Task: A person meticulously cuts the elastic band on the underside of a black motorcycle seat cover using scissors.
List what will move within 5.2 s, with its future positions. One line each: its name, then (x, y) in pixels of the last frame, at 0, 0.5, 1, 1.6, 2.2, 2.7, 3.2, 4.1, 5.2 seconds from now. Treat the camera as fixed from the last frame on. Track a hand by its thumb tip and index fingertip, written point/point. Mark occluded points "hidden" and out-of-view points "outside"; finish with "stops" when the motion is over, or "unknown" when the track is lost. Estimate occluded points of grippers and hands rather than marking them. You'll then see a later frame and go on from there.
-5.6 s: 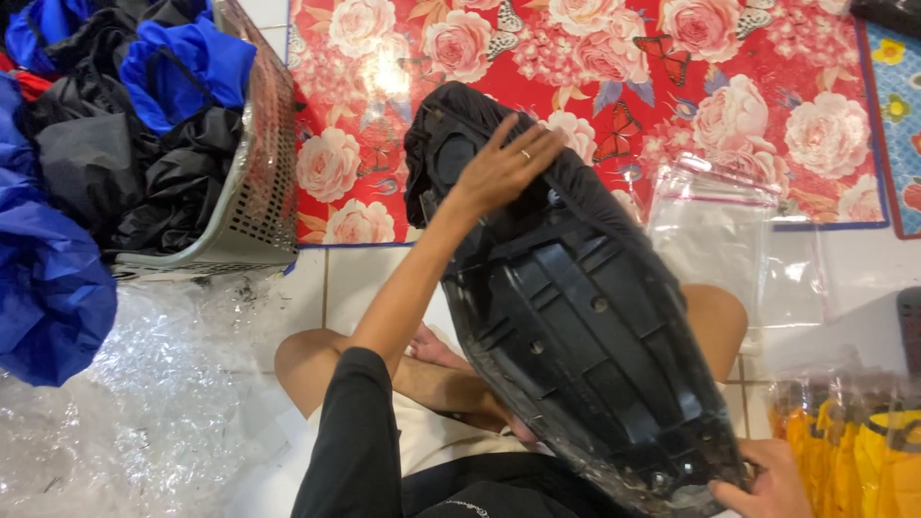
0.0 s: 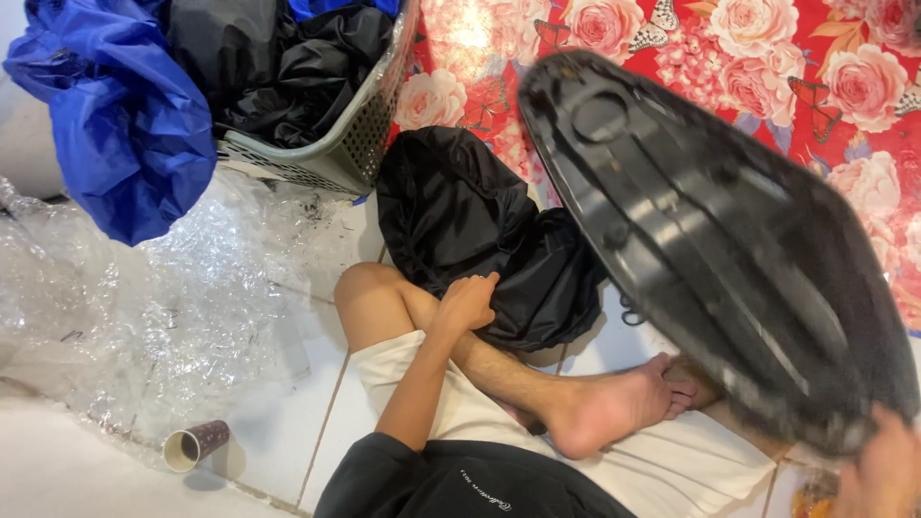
black motorcycle seat: (719, 259) (704, 100) (683, 117) (709, 142) stops
black fabric seat cover: (486, 237) (501, 234) (510, 228) (549, 216) (523, 236) (576, 241) (576, 237) (586, 216) (567, 273)
left hand: (477, 302)/(488, 293) (485, 296)/(501, 278) (506, 261)/(511, 250) (563, 246)/(588, 234) (500, 234)/(493, 218) (450, 252)/(431, 240) (604, 222)/(579, 238) (605, 263)/(590, 238) (543, 273)/(544, 279)
right hand: (875, 405)/(878, 386) (879, 138)/(894, 137) (801, 191)/(799, 180) (687, 260)/(699, 242) (638, 264)/(642, 248) (732, 268)/(759, 237) (628, 262)/(631, 220) (631, 247)/(628, 242) (679, 283)/(665, 288)

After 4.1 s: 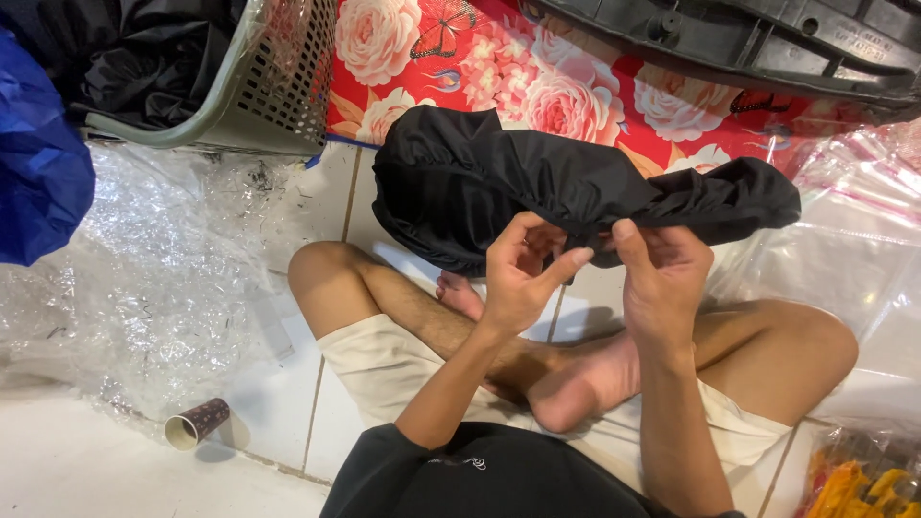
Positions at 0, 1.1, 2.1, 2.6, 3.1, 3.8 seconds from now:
black fabric seat cover: (561, 187) (553, 245) (594, 312) (589, 358) outside outside
left hand: (585, 253)/(565, 219) (525, 244)/(528, 251) (570, 515)/outside (568, 508)/outside outside outside
right hand: (622, 226)/(619, 218) (693, 254)/(674, 261) (662, 246)/(679, 235) (758, 287)/(770, 280) outside outside

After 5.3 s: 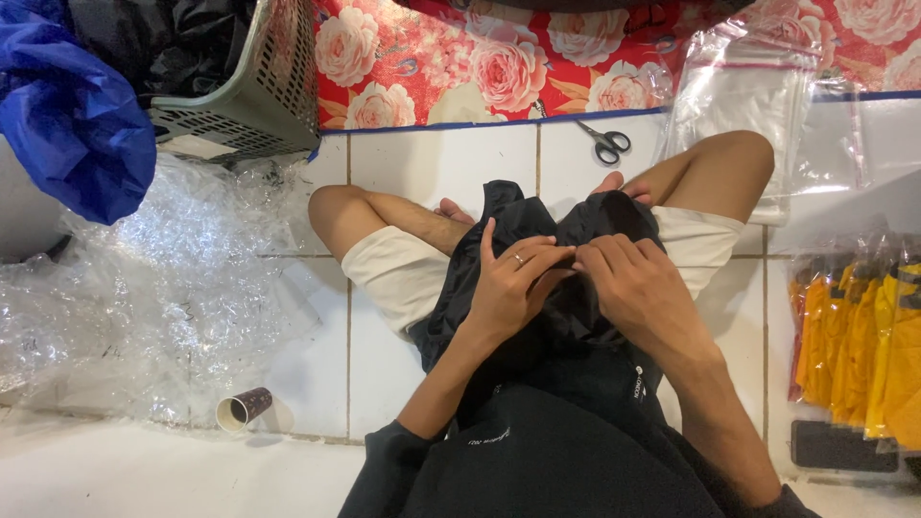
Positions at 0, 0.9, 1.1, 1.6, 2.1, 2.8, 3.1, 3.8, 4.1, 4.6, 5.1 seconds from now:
black fabric seat cover: (547, 273) (560, 281) (558, 277) (539, 277) (540, 277) (542, 268) (541, 270) (541, 265) (540, 265) (532, 271) (512, 287)
black-handled scissors: (603, 141) (603, 141) (601, 139) (599, 152) (670, 189) (588, 299) (582, 303) (582, 288) (577, 283) (612, 271) (605, 278)
left hand: (567, 266)/(570, 248) (551, 268)/(548, 267) (543, 258)/(543, 264) (531, 249)/(535, 258) (541, 243)/(541, 251) (553, 245)/(557, 256) (549, 240)/(554, 249) (559, 245)/(563, 255) (555, 236)/(562, 250) (545, 241)/(551, 258) (362, 193)/(361, 192)
right hand: (585, 260)/(587, 259) (567, 180)/(563, 175) (606, 141)/(611, 123) (610, 168)/(619, 146) (654, 202)/(657, 187) (620, 310)/(564, 304) (618, 321)/(558, 314) (603, 292)/(562, 291) (587, 288)/(556, 290) (574, 272)/(614, 262) (573, 277)/(606, 265)

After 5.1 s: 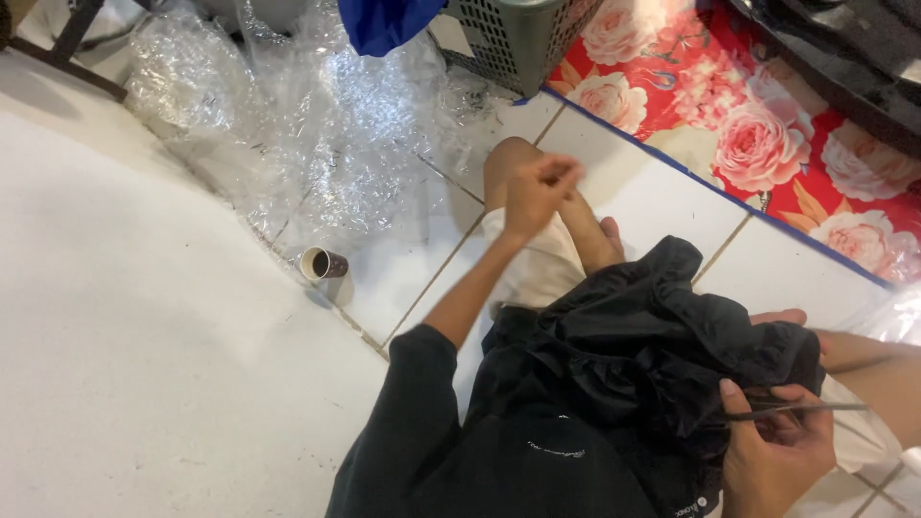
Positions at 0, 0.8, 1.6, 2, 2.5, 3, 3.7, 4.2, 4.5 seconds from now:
black fabric seat cover: (655, 345) (673, 344) (741, 365) (732, 359) (727, 357) (720, 359) stops
black-handled scissors: (777, 410) (763, 401) (805, 442) (782, 415) (826, 427) (779, 414) (767, 412) (754, 409) (755, 410)
left hand: (583, 170)/(580, 169) (582, 177)/(600, 162) (739, 375)/(745, 364) (736, 372)/(750, 369) (738, 380)/(748, 365) (721, 374)/(728, 364) (737, 385)/(744, 377) (723, 362)/(720, 362) (725, 383)/(730, 374)
right hand: (730, 382)/(776, 397) (712, 381)/(753, 387) (762, 398)/(819, 418) (752, 384)/(797, 391) (788, 393)/(832, 400) (757, 387)/(798, 395) (750, 387)/(781, 393) (740, 388)/(762, 388) (740, 388)/(764, 390)

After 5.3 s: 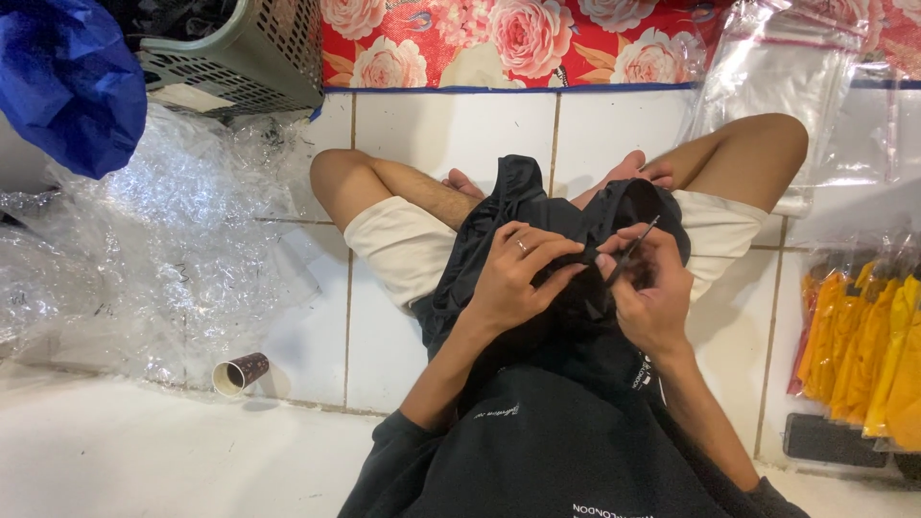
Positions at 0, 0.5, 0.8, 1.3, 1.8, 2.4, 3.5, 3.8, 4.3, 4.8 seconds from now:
black-handled scissors: (629, 252) (630, 263) (633, 261) (633, 258) (644, 252) (656, 257) (667, 249) (637, 262) (644, 258) (590, 290)
left hand: (580, 266)/(578, 246) (568, 241)/(572, 237) (572, 248)/(577, 246) (579, 252)/(578, 242) (585, 266)/(585, 250) (594, 267)/(595, 245) (590, 261)/(600, 247) (584, 253)/(587, 249) (575, 242)/(568, 240) (563, 234)/(559, 236)
right hand: (600, 253)/(620, 234) (580, 266)/(620, 250) (580, 267)/(616, 250) (581, 262)/(616, 244) (586, 259)/(623, 245) (603, 259)/(635, 251) (612, 247)/(639, 240) (591, 258)/(615, 250) (619, 276)/(598, 251) (603, 305)/(559, 311)

